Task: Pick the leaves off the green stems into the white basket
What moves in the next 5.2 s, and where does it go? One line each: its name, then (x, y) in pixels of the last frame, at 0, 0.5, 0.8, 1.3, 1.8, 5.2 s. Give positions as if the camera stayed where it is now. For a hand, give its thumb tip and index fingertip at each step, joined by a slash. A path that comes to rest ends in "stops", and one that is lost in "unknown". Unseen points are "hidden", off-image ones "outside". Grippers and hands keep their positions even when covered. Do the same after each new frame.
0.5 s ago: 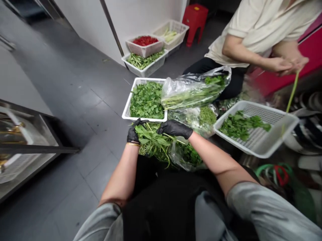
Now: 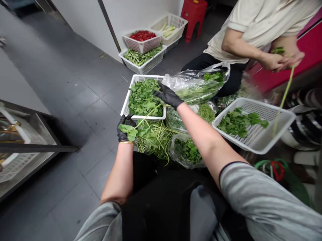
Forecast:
bunch of leafy green stems: (133, 130) (148, 135) (153, 138) (158, 144) (149, 132) (151, 133)
left hand: (122, 114)/(130, 115) (136, 117)/(139, 119) (150, 122)/(150, 120) (161, 142)/(160, 141) (152, 123)/(152, 130) (151, 125)/(151, 127)
right hand: (155, 93)/(157, 87) (151, 131)/(152, 133) (166, 136)/(168, 139) (174, 136)/(171, 138) (187, 128)/(186, 135) (165, 112)/(167, 121)

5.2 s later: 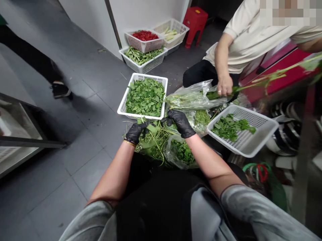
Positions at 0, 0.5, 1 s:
bunch of leafy green stems: (150, 131) (150, 128) (154, 140)
left hand: (151, 122)/(150, 125) (149, 129)/(150, 121) (155, 123)/(155, 125)
right hand: (166, 111)/(167, 120) (149, 119)/(153, 119) (156, 131)/(157, 131)

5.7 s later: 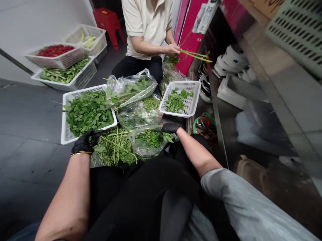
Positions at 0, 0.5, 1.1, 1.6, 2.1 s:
bunch of leafy green stems: (168, 137) (118, 163) (114, 158) (94, 152) (93, 141)
right hand: (159, 128)/(161, 131) (119, 152)/(120, 152) (108, 150)/(114, 152) (101, 117)/(105, 118) (92, 150)/(97, 154)

